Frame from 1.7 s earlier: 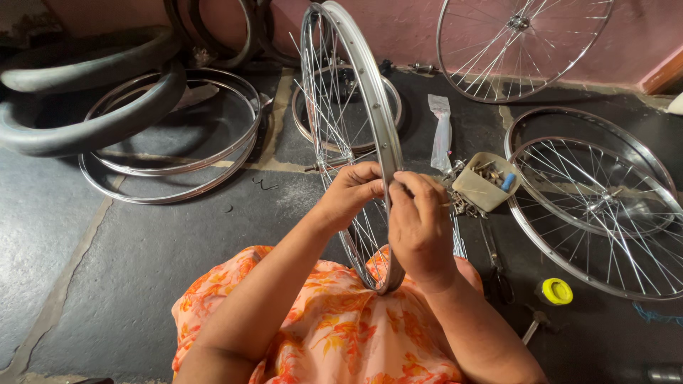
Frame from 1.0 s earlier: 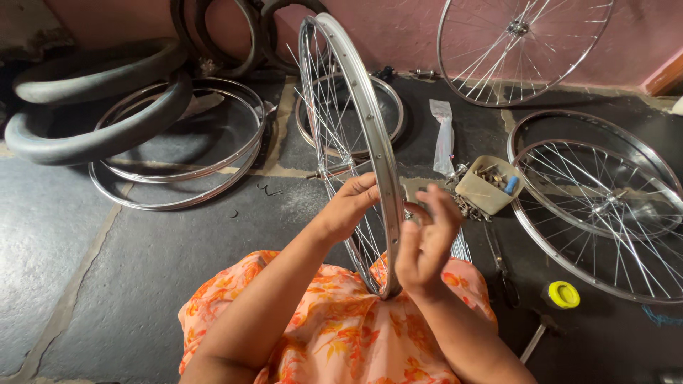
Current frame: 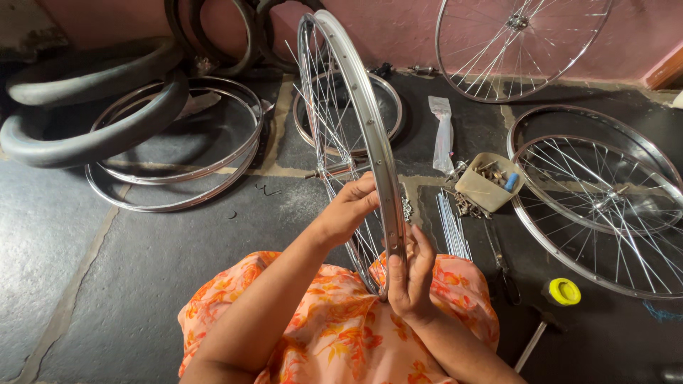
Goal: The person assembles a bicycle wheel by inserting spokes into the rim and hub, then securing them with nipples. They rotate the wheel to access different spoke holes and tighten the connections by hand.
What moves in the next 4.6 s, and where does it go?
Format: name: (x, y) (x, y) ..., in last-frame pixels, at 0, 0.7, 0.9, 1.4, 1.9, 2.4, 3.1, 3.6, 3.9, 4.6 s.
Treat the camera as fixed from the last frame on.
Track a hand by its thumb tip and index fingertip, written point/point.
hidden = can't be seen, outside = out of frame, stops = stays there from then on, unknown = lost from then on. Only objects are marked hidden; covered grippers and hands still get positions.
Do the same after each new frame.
partly laced silver bicycle wheel: (349, 157) (346, 157) (344, 159) (342, 158) (353, 158) (351, 157) (325, 158) (333, 157) (332, 158) (309, 149)
left hand: (385, 194)/(399, 191) (380, 205)/(392, 196) (374, 213)/(391, 209) (374, 207)/(388, 198) (370, 182)/(373, 170) (379, 176)/(381, 175) (351, 211)/(342, 163) (363, 215)/(355, 168) (362, 214)/(354, 166) (291, 190)/(287, 143)
right hand: (395, 259)/(414, 229) (391, 264)/(412, 232) (388, 267)/(408, 235) (392, 264)/(406, 238) (401, 258)/(404, 237) (398, 260)/(407, 238) (359, 273)/(356, 249) (367, 275)/(368, 250) (364, 276)/(367, 253) (423, 225)/(430, 209)

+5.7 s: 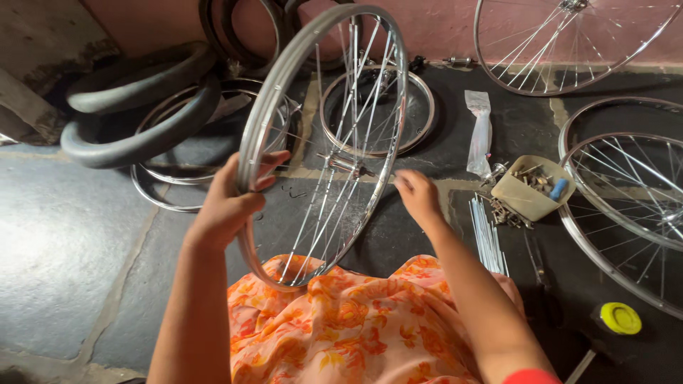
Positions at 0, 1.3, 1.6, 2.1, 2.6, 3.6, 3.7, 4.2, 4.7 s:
partly laced silver bicycle wheel: (326, 151) (343, 156) (344, 156) (341, 155) (345, 157) (357, 157) (358, 155) (346, 161) (346, 143)
left hand: (259, 204)/(272, 155) (286, 206)/(301, 160) (290, 204)/(303, 160) (291, 201)/(300, 160) (290, 213)/(303, 174) (310, 253)/(316, 216) (316, 255)/(314, 214) (328, 204)/(339, 173) (286, 183)/(305, 135)
right hand: (398, 181)/(399, 173) (358, 141)/(370, 128) (353, 159)/(348, 143) (337, 168)/(324, 153) (352, 154)/(362, 156) (355, 149)/(348, 148) (350, 156)/(345, 156) (394, 177)/(391, 165) (427, 241)/(433, 235)

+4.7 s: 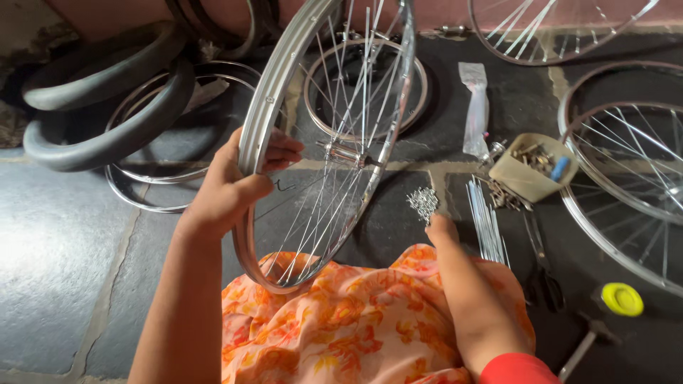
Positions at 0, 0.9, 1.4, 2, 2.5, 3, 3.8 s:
partly laced silver bicycle wheel: (329, 139) (332, 139) (336, 141) (342, 141) (362, 153) (356, 155) (359, 166)
left hand: (264, 189)/(282, 132) (270, 196)/(295, 146) (273, 203)/(302, 153) (327, 184)/(335, 155) (395, 219)/(402, 192) (394, 204)/(405, 204) (403, 219)/(413, 212)
right hand: (423, 225)/(428, 219) (420, 220)/(424, 215) (422, 211)/(419, 210) (407, 225)/(406, 222) (386, 280)/(386, 274) (398, 299)/(399, 294) (457, 287)/(456, 279)

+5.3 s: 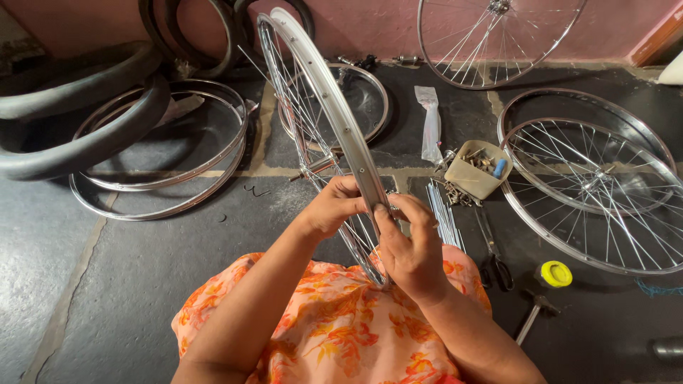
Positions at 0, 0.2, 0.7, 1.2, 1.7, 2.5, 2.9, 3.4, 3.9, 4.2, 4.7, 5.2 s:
partly laced silver bicycle wheel: (326, 156) (326, 155) (323, 156) (323, 156) (324, 157) (325, 155) (326, 155) (325, 155) (342, 152) (344, 153) (348, 169) (352, 180)
left hand: (370, 204)/(378, 195) (371, 203)/(381, 199) (367, 206)/(377, 201) (367, 204)/(379, 203) (370, 207)/(385, 207) (372, 205)/(385, 206) (373, 220)/(381, 214) (369, 219)/(383, 222) (376, 221)/(389, 219) (377, 225)/(390, 222) (379, 249)/(390, 241) (383, 264)/(383, 234)
right hand: (384, 221)/(376, 207) (390, 226)/(380, 211) (391, 230)/(377, 209) (388, 227)/(377, 207) (390, 231)/(401, 207) (390, 234)/(404, 209) (389, 240)/(401, 216) (390, 260)/(393, 246) (391, 260)/(393, 245) (389, 264)/(388, 249) (391, 281)/(387, 268) (381, 285)/(376, 265)

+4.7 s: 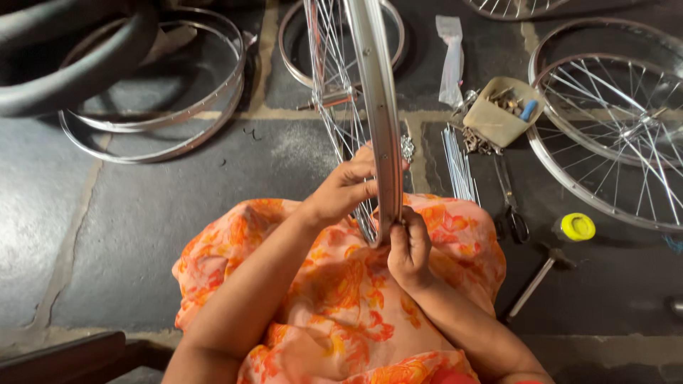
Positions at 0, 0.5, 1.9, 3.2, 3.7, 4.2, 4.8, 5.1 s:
partly laced silver bicycle wheel: (354, 98) (358, 110) (336, 116) (315, 97) (306, 93) (316, 88) (314, 96) (315, 96)
left hand: (386, 189)/(398, 182) (390, 205)/(391, 172) (349, 212)/(356, 167) (320, 208)/(323, 165) (283, 197)/(293, 158) (251, 194)/(266, 144) (266, 217)/(278, 172) (263, 222)/(276, 183)
right hand: (398, 226)/(394, 212) (387, 229)/(382, 209) (378, 238)/(375, 224) (472, 210)/(477, 207) (475, 208)/(482, 206) (473, 173)/(477, 162) (324, 93)/(320, 76) (329, 98)/(328, 92)

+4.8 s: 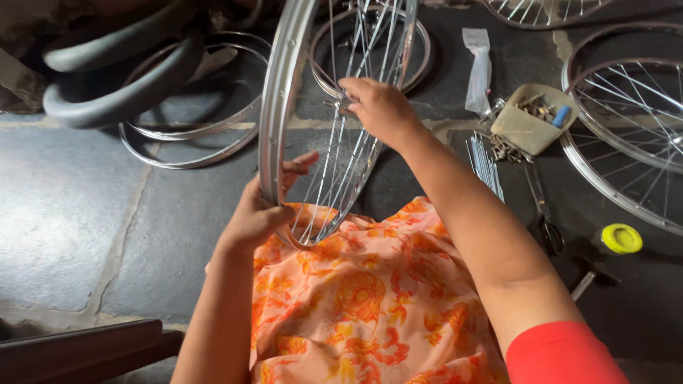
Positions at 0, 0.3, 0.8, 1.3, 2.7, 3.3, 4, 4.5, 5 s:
partly laced silver bicycle wheel: (339, 105) (340, 105) (344, 111) (336, 99) (333, 111) (335, 101) (346, 100) (368, 97) (371, 88)
left hand: (291, 217)/(304, 174) (289, 221)/(302, 184) (296, 232)/(307, 198) (316, 216)/(284, 178) (305, 165)/(322, 121) (300, 175)/(323, 128) (355, 132)/(356, 116) (393, 138)/(404, 123) (402, 125)/(411, 126)
right hand: (349, 102)/(345, 87) (354, 108)/(353, 102) (344, 91)/(338, 93) (340, 115)/(334, 114) (434, 173)/(430, 171) (425, 169)/(426, 174) (404, 194)/(402, 191) (379, 237)/(380, 230) (376, 247)/(376, 238)

